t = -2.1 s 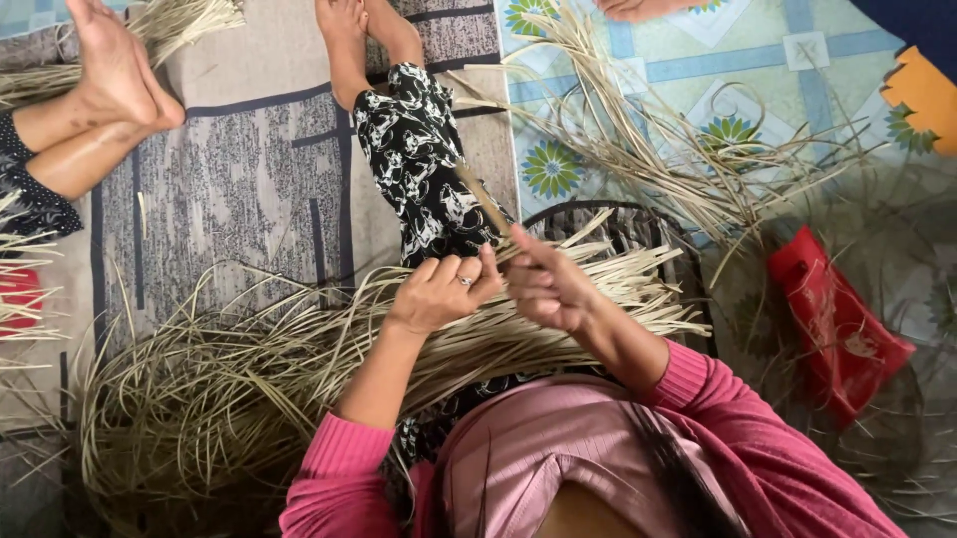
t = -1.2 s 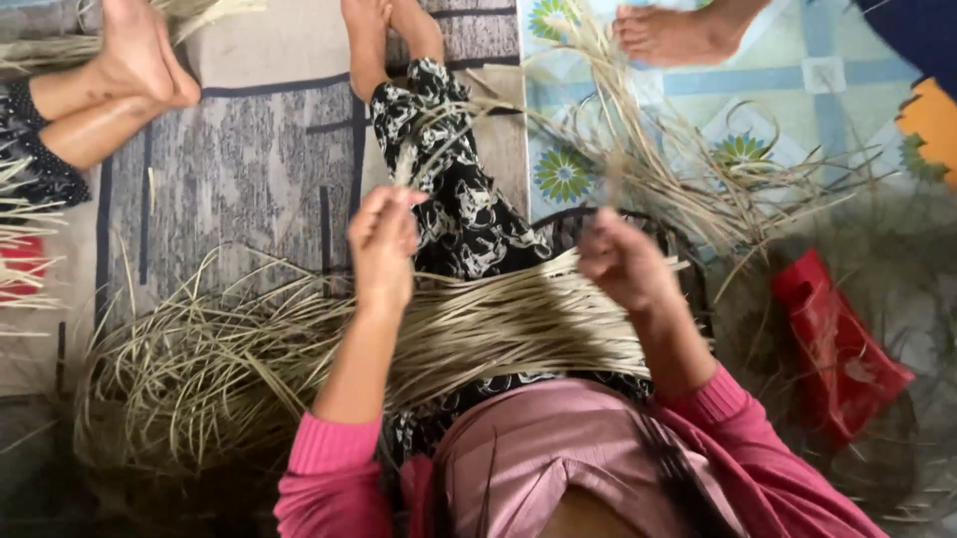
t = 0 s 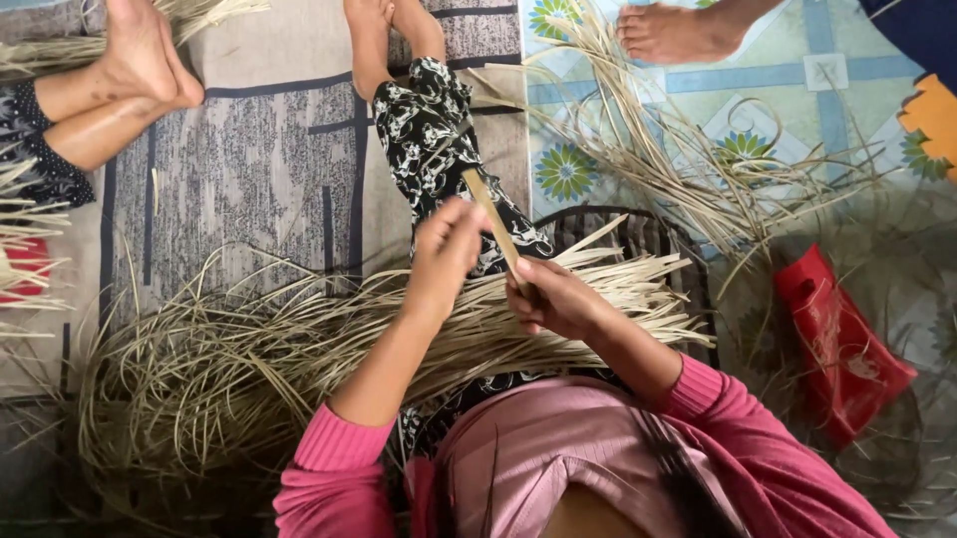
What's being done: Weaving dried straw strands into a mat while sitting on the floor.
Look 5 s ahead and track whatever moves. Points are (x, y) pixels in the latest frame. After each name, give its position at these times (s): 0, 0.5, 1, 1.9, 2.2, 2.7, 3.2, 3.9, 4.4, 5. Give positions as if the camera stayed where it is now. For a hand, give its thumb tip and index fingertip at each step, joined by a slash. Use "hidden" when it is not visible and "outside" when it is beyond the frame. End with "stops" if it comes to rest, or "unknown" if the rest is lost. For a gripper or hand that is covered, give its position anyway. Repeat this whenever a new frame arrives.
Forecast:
flat bamboo scraper stick: (493, 224) (511, 184) (567, 166) (803, 164) (532, 237) (542, 180) (867, 136) (340, 306) (334, 87) (665, 32)
small bunch of straw strands: (458, 187) (514, 248) (524, 240) (368, 147) (517, 227) (529, 227) (301, 97) (175, 167) (172, 290) (350, 282)
left hand: (475, 206)/(487, 226) (511, 254)/(514, 273) (477, 259)/(483, 272) (356, 194)/(367, 197) (505, 201)/(504, 195) (477, 227)/(488, 219) (303, 134)/(310, 134) (104, 152)/(133, 143) outside (24, 486)/(21, 470)
right hand: (518, 257)/(513, 281) (524, 230)/(530, 264) (589, 176)/(608, 231) (808, 164)/(807, 169) (568, 229)/(549, 262) (578, 188)/(587, 236) (829, 165)/(837, 155) (384, 279)/(361, 327) (393, 96)/(400, 145) (651, 80)/(643, 100)

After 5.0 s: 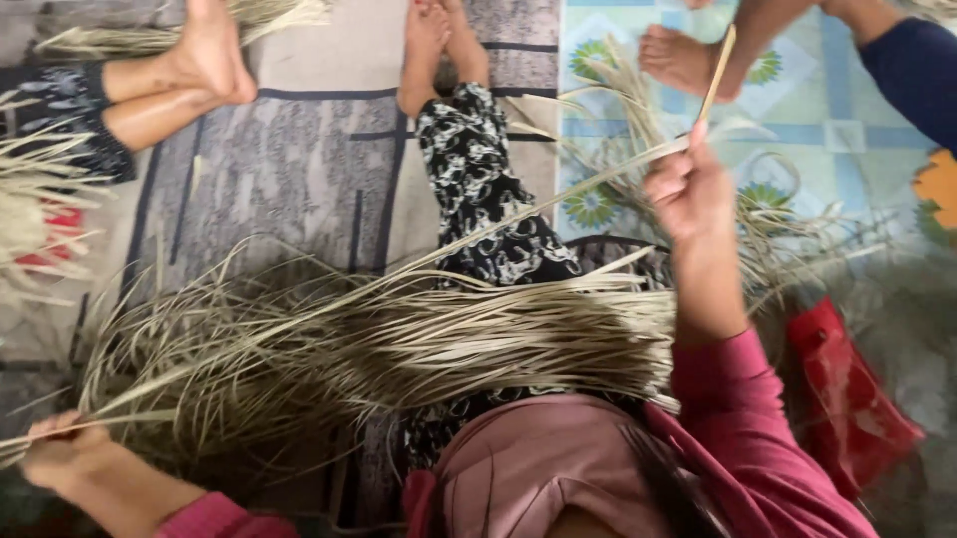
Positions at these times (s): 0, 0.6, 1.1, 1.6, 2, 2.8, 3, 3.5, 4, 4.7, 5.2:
flat bamboo scraper stick: (715, 87) (530, 204) (606, 171) (569, 197) (637, 183) (666, 248) (681, 252) (855, 225) (646, 149) (614, 100) (560, 129)
small bunch of straw strands: (381, 284) (499, 268) (511, 252) (539, 265) (541, 273) (323, 366) hidden hidden hidden hidden hidden
left hand: (38, 440)/(40, 423) (476, 285)/(488, 274) (508, 254)/(482, 229) (531, 284)/(525, 289) (483, 302)/(494, 308) (228, 382)/(201, 359) (429, 278)/(425, 238) (604, 281)/(617, 252) (591, 276)/(597, 261) (538, 117)/(550, 121) (526, 94)/(533, 103)
right hand: (696, 129)/(687, 146) (523, 250)/(523, 269) (584, 220)/(566, 235) (543, 246)/(549, 249) (634, 235)/(614, 255) (661, 295)/(663, 320) (675, 290)/(679, 315) (814, 245)/(783, 252) (647, 190)/(657, 174) (612, 136)/(620, 136) (563, 165)/(572, 166)

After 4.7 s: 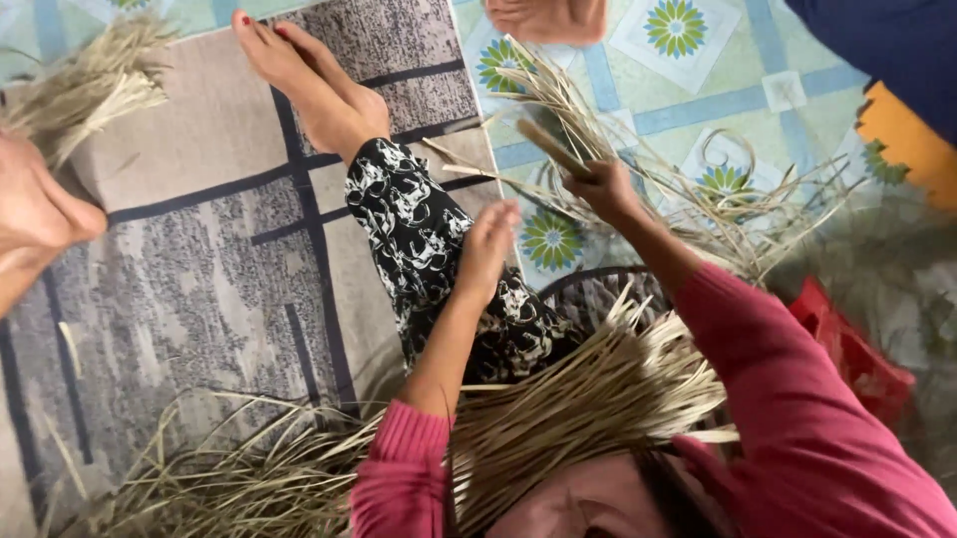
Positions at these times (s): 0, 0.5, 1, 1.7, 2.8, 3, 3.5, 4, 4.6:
flat bamboo scraper stick: (556, 152) (534, 215) (557, 179) (543, 144) (527, 166) (517, 183) (591, 163) (532, 173) (579, 187)
long thin straw strand: hidden (457, 195) (483, 181) (553, 186) (562, 187) (546, 205) (568, 208) (546, 214) (571, 220)
left hand: (516, 215)/(525, 213) (479, 178)/(487, 184) (480, 185)/(488, 180) (525, 213)/(532, 204) (543, 219)/(546, 224) (545, 223)/(545, 228) (545, 227)/(541, 235) (543, 206)/(552, 212) (553, 231)/(554, 230)
right hand: (564, 189)/(572, 187) (550, 253)/(558, 252) (564, 210)/(561, 209) (562, 174)/(559, 190) (540, 196)/(547, 225) (552, 200)/(554, 238) (606, 162)/(607, 205) (548, 200)/(550, 226) (599, 178)/(604, 206)

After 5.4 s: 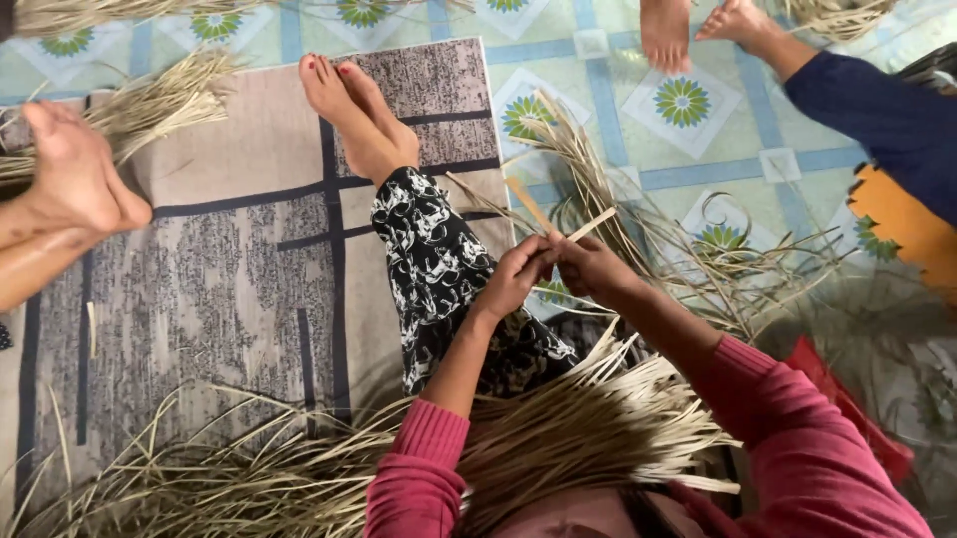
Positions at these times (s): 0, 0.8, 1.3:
flat bamboo scraper stick: (532, 212) (524, 274) (602, 240)
long thin straw strand: (576, 233) (496, 285) (506, 334)
left hand: (553, 254)/(562, 256) (453, 254)/(482, 275) (495, 359)/(497, 320)
right hand: (558, 235)/(564, 262) (551, 301)/(540, 301) (593, 248)/(582, 263)

